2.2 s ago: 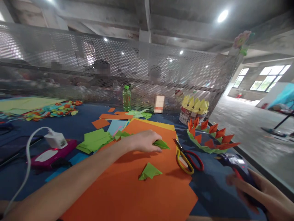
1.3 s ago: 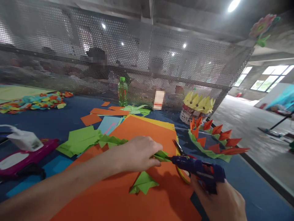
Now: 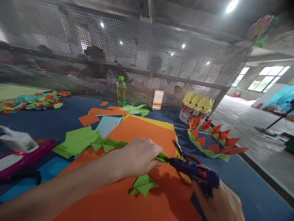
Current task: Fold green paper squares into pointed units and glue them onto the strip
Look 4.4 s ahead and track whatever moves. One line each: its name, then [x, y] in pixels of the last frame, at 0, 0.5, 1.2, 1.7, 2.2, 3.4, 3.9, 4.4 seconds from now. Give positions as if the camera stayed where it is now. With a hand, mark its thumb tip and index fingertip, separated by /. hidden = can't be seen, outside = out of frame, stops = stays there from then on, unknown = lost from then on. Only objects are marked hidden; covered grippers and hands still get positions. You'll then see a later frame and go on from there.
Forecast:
dark blue hot glue gun: [198, 173] [201, 172] [222, 179] [234, 184] [252, 191] stops
long green folded paper strip: [133, 150] [132, 148] [131, 146] [132, 145] [131, 144] [128, 144] [124, 148] [125, 147]
short green folded paper piece: [143, 185] [143, 185] [143, 185] [143, 185] [143, 185] [173, 152] [168, 156] [167, 154]
left hand: [157, 162]/[153, 162] [156, 159]/[151, 159] [156, 156]/[150, 156] [156, 158]/[151, 154] [156, 158]/[153, 152] [153, 154]/[148, 151] [154, 163]/[147, 161] [154, 161]/[147, 159]
right hand: [197, 178]/[198, 170] [198, 178]/[201, 171] [213, 182]/[220, 180] unknown

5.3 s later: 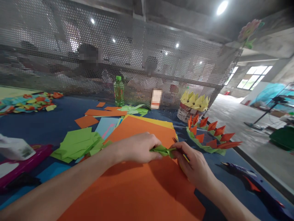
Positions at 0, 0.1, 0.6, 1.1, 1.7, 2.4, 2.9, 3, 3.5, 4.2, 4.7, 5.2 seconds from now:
short green folded paper piece: [171, 152] [171, 152] [172, 152] [172, 155] [170, 154] [170, 154] [173, 160] [172, 160] [169, 161] [172, 162] [170, 163] [171, 159]
left hand: [159, 157]/[152, 158] [159, 157]/[152, 157] [160, 154]/[151, 158] [160, 156]/[157, 162] [158, 154]/[152, 159] [157, 154]/[153, 160] [158, 157]/[157, 163] [158, 157]/[157, 164] [167, 155]/[154, 164] [162, 163]/[156, 161] [158, 160]/[155, 155] [156, 162]/[153, 158]
right hand: [176, 151]/[172, 153] [176, 151]/[173, 153] [174, 154]/[171, 154] [171, 158]/[165, 156] [177, 155]/[165, 153] [174, 157]/[163, 156] [167, 162]/[164, 159] [167, 162]/[165, 164] [170, 163]/[168, 169] [169, 163]/[168, 169] [168, 156]/[165, 164] [166, 161]/[169, 168]

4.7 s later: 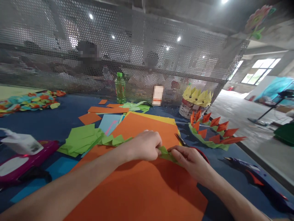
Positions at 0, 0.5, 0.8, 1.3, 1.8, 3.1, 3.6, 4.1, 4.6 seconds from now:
short green folded paper piece: [173, 157] [174, 154] [175, 155] [175, 154] [175, 157] hidden [168, 145] stops
right hand: [171, 151]/[168, 159] [169, 155]/[171, 162] [172, 157]/[174, 162] [168, 157]/[169, 161] [169, 158]/[170, 162] unknown

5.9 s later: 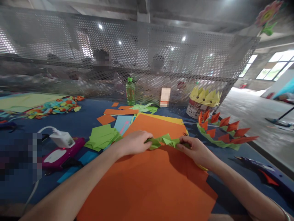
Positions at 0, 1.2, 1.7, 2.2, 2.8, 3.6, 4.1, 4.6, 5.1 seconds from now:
dark blue hot glue gun: [266, 173] [266, 173] [252, 167] [237, 160] [186, 149] [185, 150] [187, 150] stops
long green folded paper strip: [142, 144] [144, 144] [140, 146] [143, 149] stops
left hand: [153, 146]/[152, 143] [155, 145]/[151, 149] [156, 150]/[152, 150] [159, 153]/[153, 154] [159, 154]/[151, 156] [156, 150]/[153, 157] [154, 149]/[149, 154] stops
right hand: [176, 144]/[179, 149] [279, 174]/[289, 185] unknown

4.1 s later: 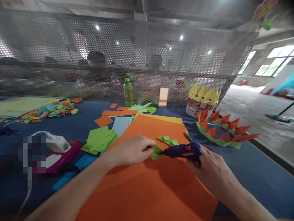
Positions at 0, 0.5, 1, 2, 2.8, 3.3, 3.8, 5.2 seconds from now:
dark blue hot glue gun: [187, 151] [190, 152] [189, 153] [190, 153] [273, 157] [282, 166] [265, 162] [265, 162]
right hand: [192, 157]/[188, 153] [196, 155]/[192, 154] [195, 157]/[191, 155] [195, 158]/[191, 154] [266, 157]/[270, 171] [282, 166]/[289, 175] [235, 150]/[233, 148] [170, 145]/[168, 148]

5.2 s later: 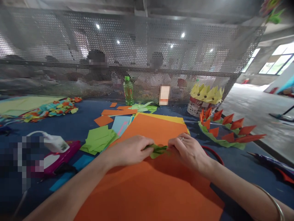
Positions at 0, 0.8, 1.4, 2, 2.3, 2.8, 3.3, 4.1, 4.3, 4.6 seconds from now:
short green folded paper piece: [169, 148] [168, 150] [168, 151] [167, 151] [167, 150] [170, 152] [170, 152] stops
left hand: [155, 149]/[148, 157] [159, 154]/[149, 156] [160, 154]/[151, 158] [160, 153]/[151, 157] [158, 151]/[150, 156] [157, 152]/[150, 159] [157, 151]/[152, 160] [156, 150]/[152, 157] [156, 150]/[151, 158] [157, 153]/[151, 160]
right hand: [171, 145]/[169, 149] [169, 144]/[169, 147] [169, 144]/[168, 147] [169, 144]/[168, 148] [169, 145]/[168, 148] [166, 156]/[162, 153] [165, 156]/[163, 157] [166, 156]/[159, 151] [165, 156]/[161, 155] [166, 157]/[165, 161]

